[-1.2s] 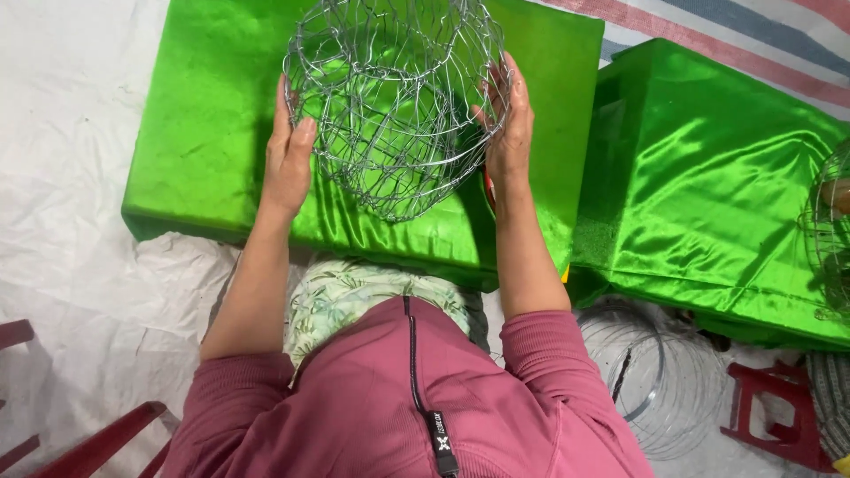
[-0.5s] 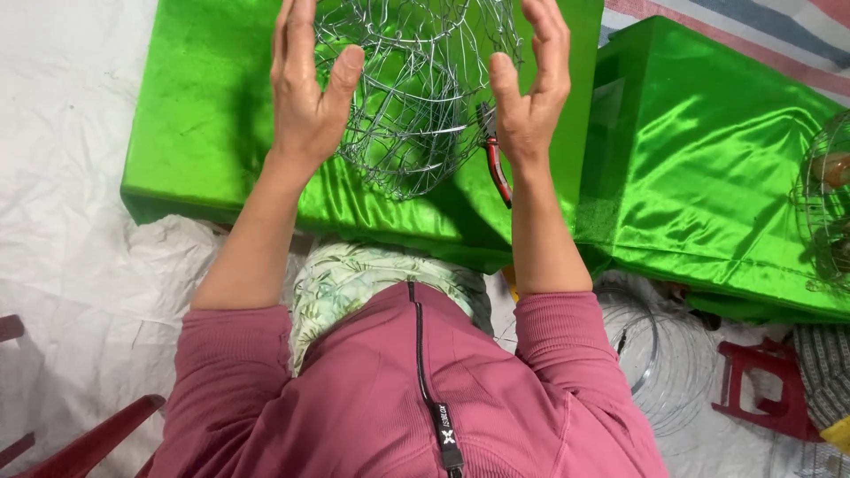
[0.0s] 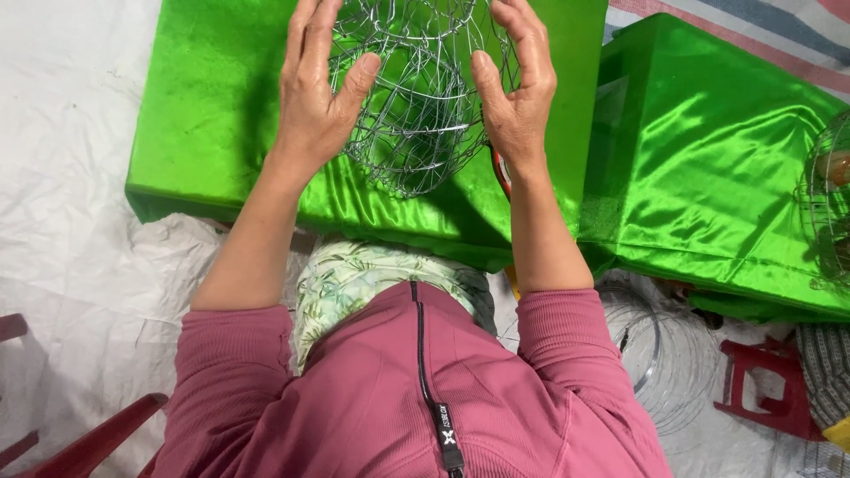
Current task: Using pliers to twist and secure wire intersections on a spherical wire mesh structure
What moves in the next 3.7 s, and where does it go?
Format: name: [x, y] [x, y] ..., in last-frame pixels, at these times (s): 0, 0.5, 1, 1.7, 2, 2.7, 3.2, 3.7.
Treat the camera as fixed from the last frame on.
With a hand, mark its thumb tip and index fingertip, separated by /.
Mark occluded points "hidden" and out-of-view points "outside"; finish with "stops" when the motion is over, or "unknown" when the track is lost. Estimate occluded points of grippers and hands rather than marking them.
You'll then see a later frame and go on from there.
spherical silver wire mesh frame: [412, 76] [412, 76] [422, 62] [414, 64] [415, 66] [374, 54] [378, 78] [398, 91]
left hand: [369, 57]/outside [343, 34]/outside [356, 47]/outside [294, 11]/outside [299, 19]/outside outside outside [374, 49]/[354, 24]
right hand: [477, 53]/[496, 7] [503, 28]/outside [513, 11]/outside [532, 15]/outside [532, 23]/[512, 4] [476, 55]/outside [470, 65]/[491, 13] [450, 71]/[464, 34]

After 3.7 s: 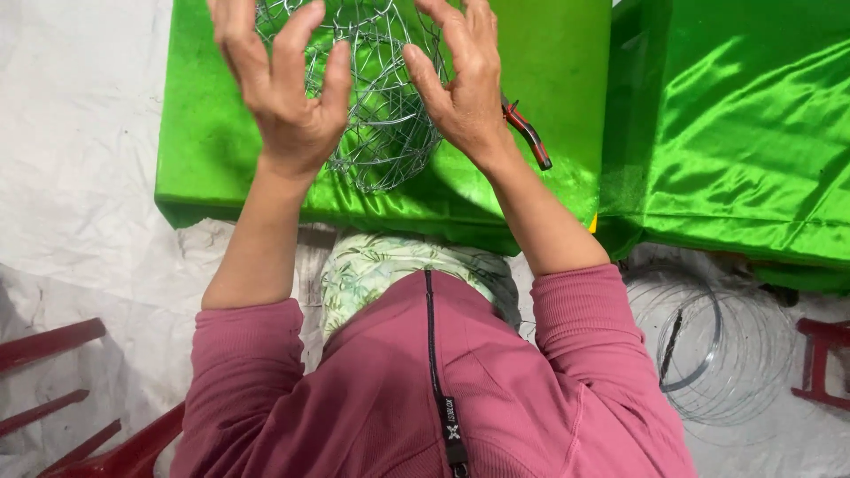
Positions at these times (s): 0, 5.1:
spherical silver wire mesh frame: [359, 73] [324, 100]
left hand: [335, 34]/[311, 11] [325, 49]/[308, 64]
right hand: [410, 44]/[422, 5] [347, 73]/[361, 81]

